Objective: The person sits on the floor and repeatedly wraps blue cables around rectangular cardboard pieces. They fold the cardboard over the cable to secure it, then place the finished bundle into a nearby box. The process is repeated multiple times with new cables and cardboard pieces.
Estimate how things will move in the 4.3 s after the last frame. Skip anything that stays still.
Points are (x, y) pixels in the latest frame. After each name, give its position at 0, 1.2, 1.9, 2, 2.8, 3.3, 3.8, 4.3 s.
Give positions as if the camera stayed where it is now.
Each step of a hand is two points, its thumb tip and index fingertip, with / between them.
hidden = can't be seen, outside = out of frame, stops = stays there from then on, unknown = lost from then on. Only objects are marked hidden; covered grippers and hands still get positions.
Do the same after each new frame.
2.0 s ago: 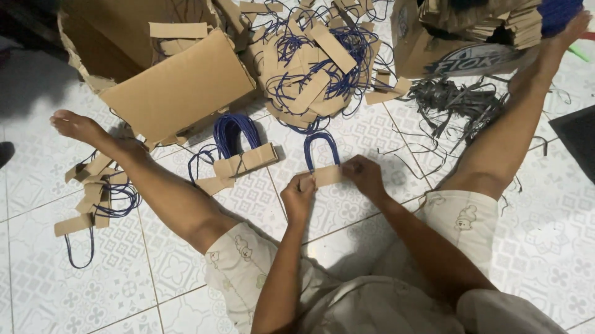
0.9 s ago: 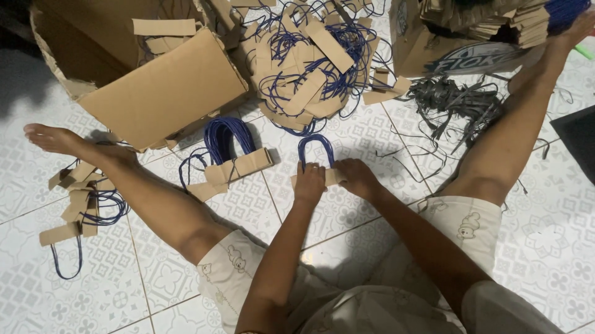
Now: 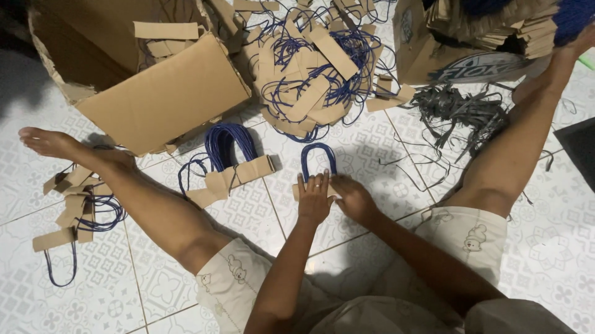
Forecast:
stack of cardboard strips with blue cord loops: (319, 184) (325, 177) stops
cardboard strip with blue cord loop: hidden hidden hidden hidden (325, 102) (328, 139) (325, 168) (348, 175)
left hand: (335, 198)/(326, 171) (304, 188)/(294, 178) (310, 201)/(304, 179) (311, 202)/(303, 179) (315, 123)/(309, 124) (315, 125)/(312, 130) (311, 150)/(311, 163) (290, 178)/(310, 171)
right hand: (335, 200)/(329, 180) (351, 180)/(353, 172) (347, 191)/(343, 176) (347, 193)/(343, 175) (341, 100)/(345, 97) (348, 141)/(350, 142) (349, 179)/(347, 170) (353, 172)/(355, 162)

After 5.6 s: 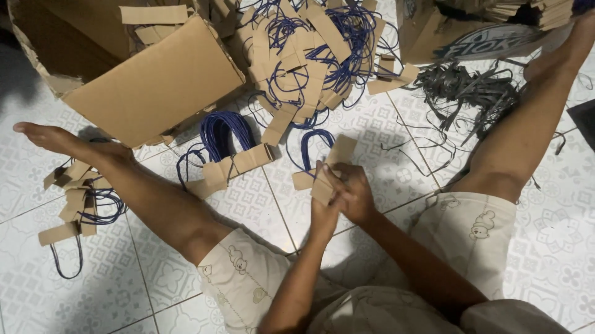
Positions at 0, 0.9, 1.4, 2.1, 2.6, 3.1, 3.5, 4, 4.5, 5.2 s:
stack of cardboard strips with blue cord loops: (307, 177) (307, 177) (307, 177) (307, 177) (307, 177) (324, 167) (325, 169) (326, 171) (324, 173) (330, 173)
cardboard strip with blue cord loop: (333, 168) (326, 173) (323, 177) (334, 192) (332, 175) (324, 175) (325, 173) (325, 174) (324, 175) (331, 174)
left hand: (350, 192)/(323, 166) (312, 175)/(312, 174) (307, 184)/(304, 175) (290, 172)/(284, 158) (320, 182)/(301, 156) (310, 179)/(304, 172) (320, 187)/(308, 171) (323, 187)/(320, 168) (332, 200)/(327, 176) (312, 191)/(312, 157)
right hand: (324, 194)/(322, 166) (337, 164)/(339, 171) (338, 170)/(338, 161) (348, 182)/(346, 178) (346, 171)/(347, 166) (339, 170)/(339, 167) (337, 183)/(337, 165) (339, 183)/(331, 166) (330, 193)/(324, 174) (344, 184)/(339, 153)

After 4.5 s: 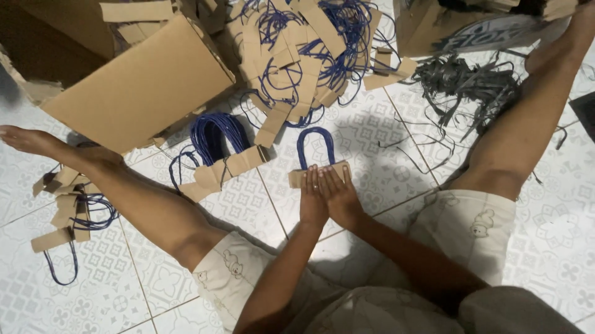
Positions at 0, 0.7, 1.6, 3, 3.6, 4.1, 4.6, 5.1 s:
stack of cardboard strips with blue cord loops: (319, 172) (324, 171) (324, 170) (320, 170) (318, 173) (318, 173) (329, 167) (331, 169)
left hand: (327, 198)/(322, 174) (307, 190)/(306, 156) (292, 174)/(281, 164) (340, 193)/(332, 159) (341, 192)/(329, 166) (341, 192)/(332, 164) (324, 183)/(325, 153) (322, 181)/(324, 158)
right hand: (325, 193)/(319, 174) (340, 183)/(333, 151) (352, 154)/(351, 153) (345, 180)/(341, 160) (310, 148)/(309, 144) (317, 141)/(307, 139) (346, 185)/(346, 159) (347, 180)/(343, 160)

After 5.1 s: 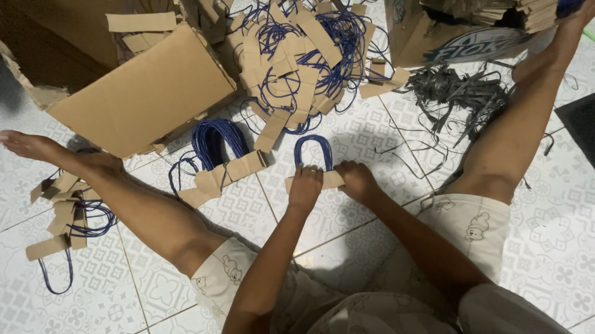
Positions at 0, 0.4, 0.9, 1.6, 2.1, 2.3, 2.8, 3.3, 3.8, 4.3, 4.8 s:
cardboard strip with blue cord loop: (272, 130) (272, 130) (272, 130) (295, 132) (322, 178) (328, 186) (326, 196) (329, 202) (327, 205) (326, 193) (317, 183)
left hand: (316, 190)/(318, 167) (330, 191)/(322, 165) (319, 178)/(320, 166) (306, 156)/(286, 141) (302, 182)/(290, 171) (294, 177)/(293, 162) (306, 184)/(302, 177) (303, 181)/(300, 170) (295, 174)/(294, 166) (298, 171)/(292, 153) (302, 187)/(296, 179)
right hand: (341, 188)/(336, 169) (331, 188)/(329, 162) (325, 200)/(325, 173) (336, 167)/(337, 154) (338, 170)/(343, 158) (346, 173)/(346, 158) (341, 182)/(341, 168) (342, 184)/(340, 172) (339, 188)/(338, 177) (338, 183)/(339, 173) (331, 191)/(337, 166)

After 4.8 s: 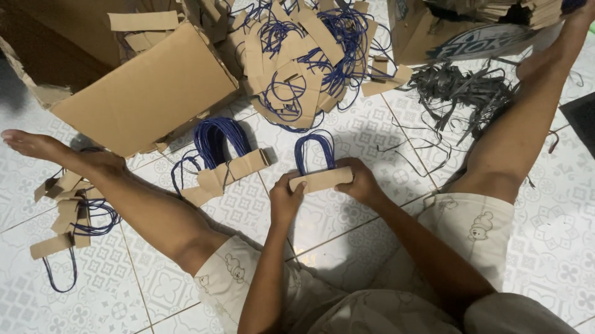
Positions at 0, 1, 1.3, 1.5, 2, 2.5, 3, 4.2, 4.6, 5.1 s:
stack of cardboard strips with blue cord loops: (317, 167) (320, 178) (323, 177) (322, 176) (328, 171) (328, 170) (319, 173) (319, 173) (319, 173) (320, 190)
cardboard strip with blue cord loop: (308, 100) (308, 100) (308, 100) (308, 100) (308, 100) (308, 100) (308, 100) (344, 114) (328, 181) (321, 189)
left hand: (305, 184)/(299, 176) (305, 197)/(295, 178) (329, 195)/(298, 164) (342, 193)/(322, 161) (331, 194)/(322, 164) (336, 193)/(323, 163) (346, 191)/(338, 159) (322, 150)/(288, 133) (315, 180)/(306, 174) (308, 181)/(307, 176)
right hand: (334, 188)/(340, 163) (341, 186)/(335, 166) (341, 184)/(335, 166) (342, 186)/(336, 166) (342, 188)/(338, 162) (342, 188)/(338, 165) (339, 143)/(341, 129) (371, 108)/(372, 104) (346, 181)/(350, 165) (334, 199)/(330, 180)

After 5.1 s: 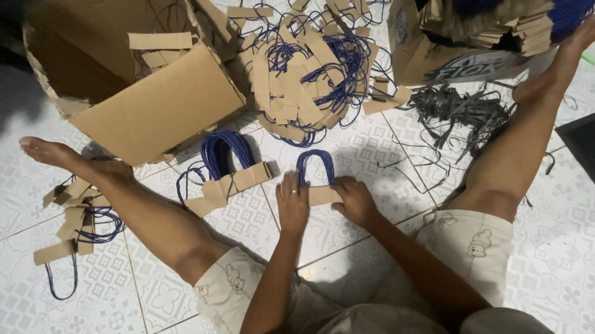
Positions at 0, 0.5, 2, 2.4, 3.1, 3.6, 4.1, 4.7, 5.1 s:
left hand: (309, 187)/(308, 182) (326, 201)/(322, 177) (303, 197)/(288, 184) (303, 201)/(296, 180) (323, 188)/(312, 165) (324, 185)/(314, 166) (348, 198)/(329, 179) (338, 207)/(327, 180) (333, 204)/(327, 177)
right hand: (334, 206)/(330, 187) (336, 201)/(333, 177) (335, 190)/(345, 173) (340, 203)/(337, 174) (334, 191)/(336, 163) (322, 189)/(326, 165) (318, 163)/(323, 142) (319, 152)/(325, 152) (352, 169)/(353, 165)

